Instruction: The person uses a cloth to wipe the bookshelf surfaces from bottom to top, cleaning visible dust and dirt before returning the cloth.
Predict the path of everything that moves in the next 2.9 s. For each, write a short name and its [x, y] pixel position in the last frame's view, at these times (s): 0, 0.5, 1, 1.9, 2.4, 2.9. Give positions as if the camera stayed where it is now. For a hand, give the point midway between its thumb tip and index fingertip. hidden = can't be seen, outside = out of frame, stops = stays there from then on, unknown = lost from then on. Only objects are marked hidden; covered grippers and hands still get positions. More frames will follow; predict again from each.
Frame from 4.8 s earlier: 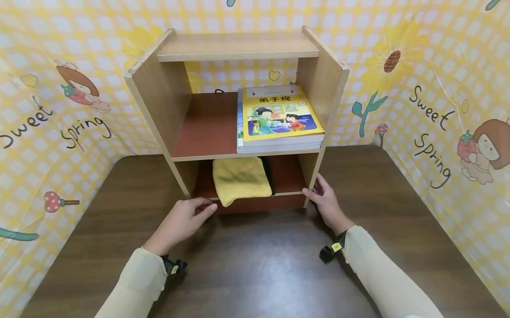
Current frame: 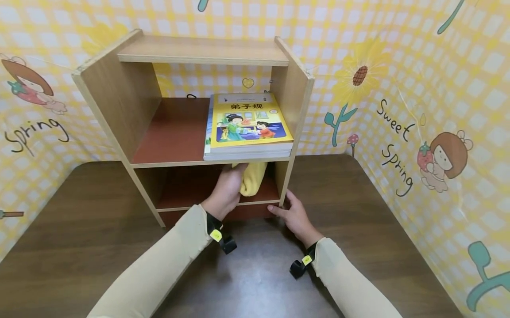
yellow cloth with black trim: [253, 177] [263, 176] [268, 179] [278, 184] stops
left hand: [243, 160] [260, 161] [264, 161] [271, 168] [273, 169] [273, 164]

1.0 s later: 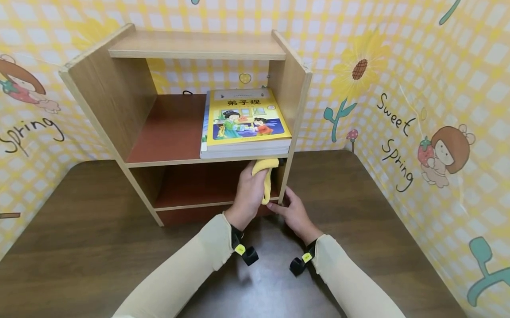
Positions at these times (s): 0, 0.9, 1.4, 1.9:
yellow cloth with black trim: [266, 177] [277, 182] stops
left hand: [262, 158] [270, 166] [272, 166] [271, 161]

